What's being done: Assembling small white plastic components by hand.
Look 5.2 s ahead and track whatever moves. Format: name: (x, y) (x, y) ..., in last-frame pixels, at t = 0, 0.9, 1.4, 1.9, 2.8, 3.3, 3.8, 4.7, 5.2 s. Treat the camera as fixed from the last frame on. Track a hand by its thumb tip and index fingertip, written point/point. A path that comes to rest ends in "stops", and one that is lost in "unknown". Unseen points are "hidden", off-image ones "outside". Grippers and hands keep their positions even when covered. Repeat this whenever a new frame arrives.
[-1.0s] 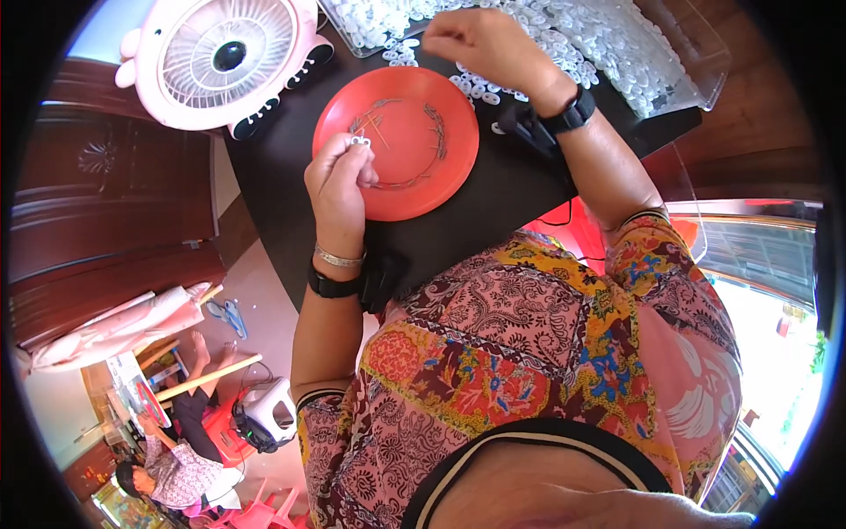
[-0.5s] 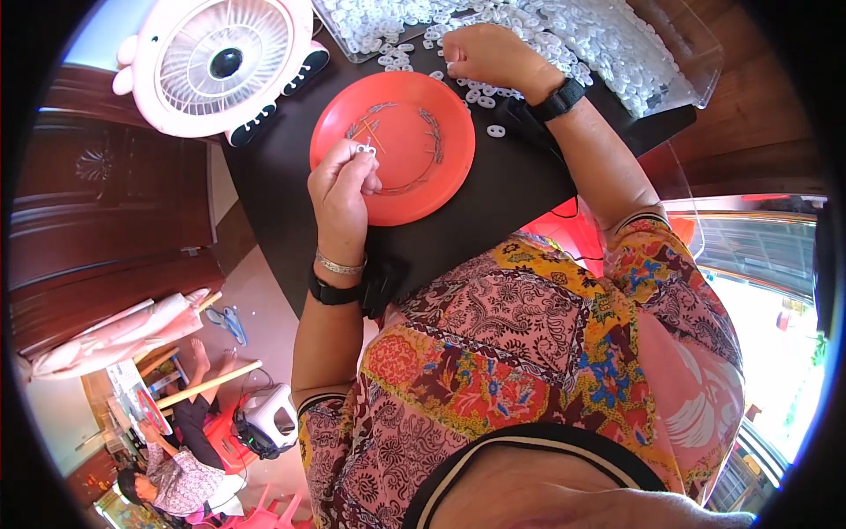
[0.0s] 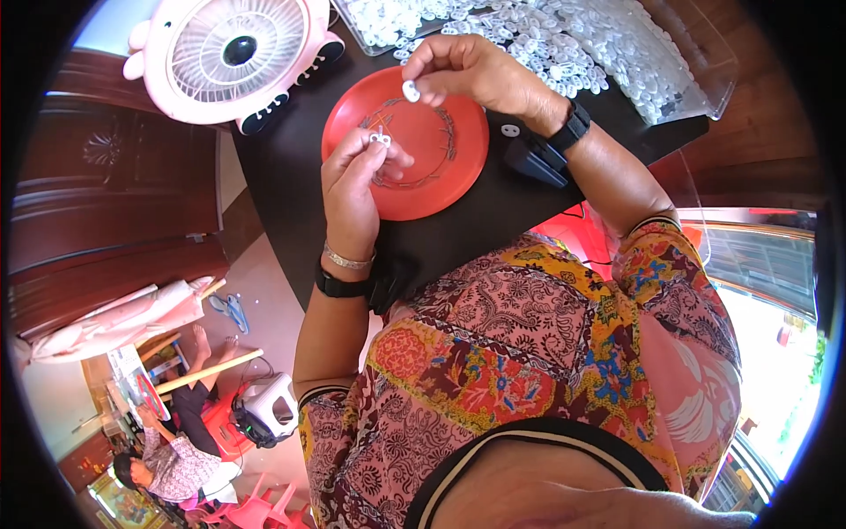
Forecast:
white oval two-hole plastic piece: (411, 91) (398, 121) (394, 119) (396, 124) (388, 131) (391, 137) (385, 135) stops
right hand: (419, 85)/(408, 82) (402, 131)/(390, 126) (402, 112)/(388, 111) (402, 117)/(388, 117) (400, 143)/(381, 127) (404, 151)/(382, 135) (405, 145)/(379, 131) (405, 150)/(379, 134) (400, 153)/(376, 134)

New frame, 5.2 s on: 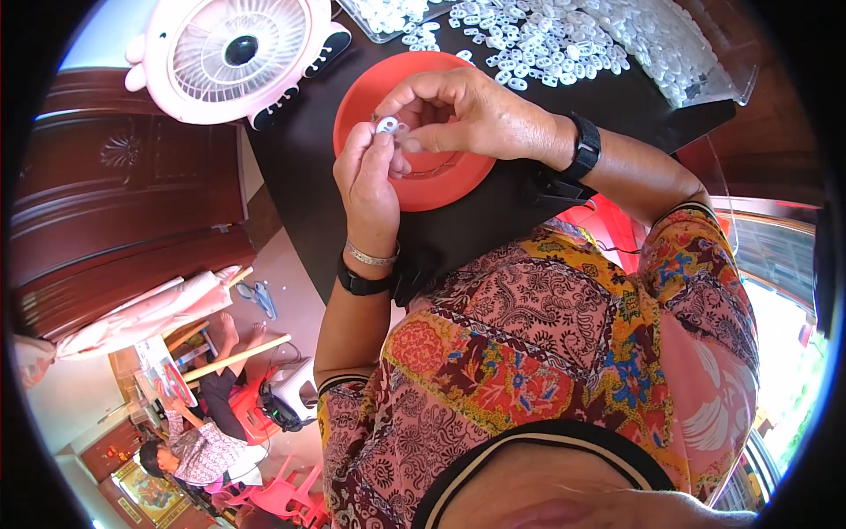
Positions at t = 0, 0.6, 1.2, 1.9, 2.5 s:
white oval two-hole plastic piece: (387, 126) (394, 132) (397, 132) (395, 130) (409, 137)
left hand: (380, 132)/(400, 139) (385, 138)/(397, 150) (388, 139)/(401, 146) (387, 137)/(403, 143) (394, 145)/(411, 155)
right hand: (410, 143)/(384, 125) (416, 144)/(383, 132) (416, 148)/(386, 132) (415, 155)/(385, 133) (417, 161)/(406, 139)

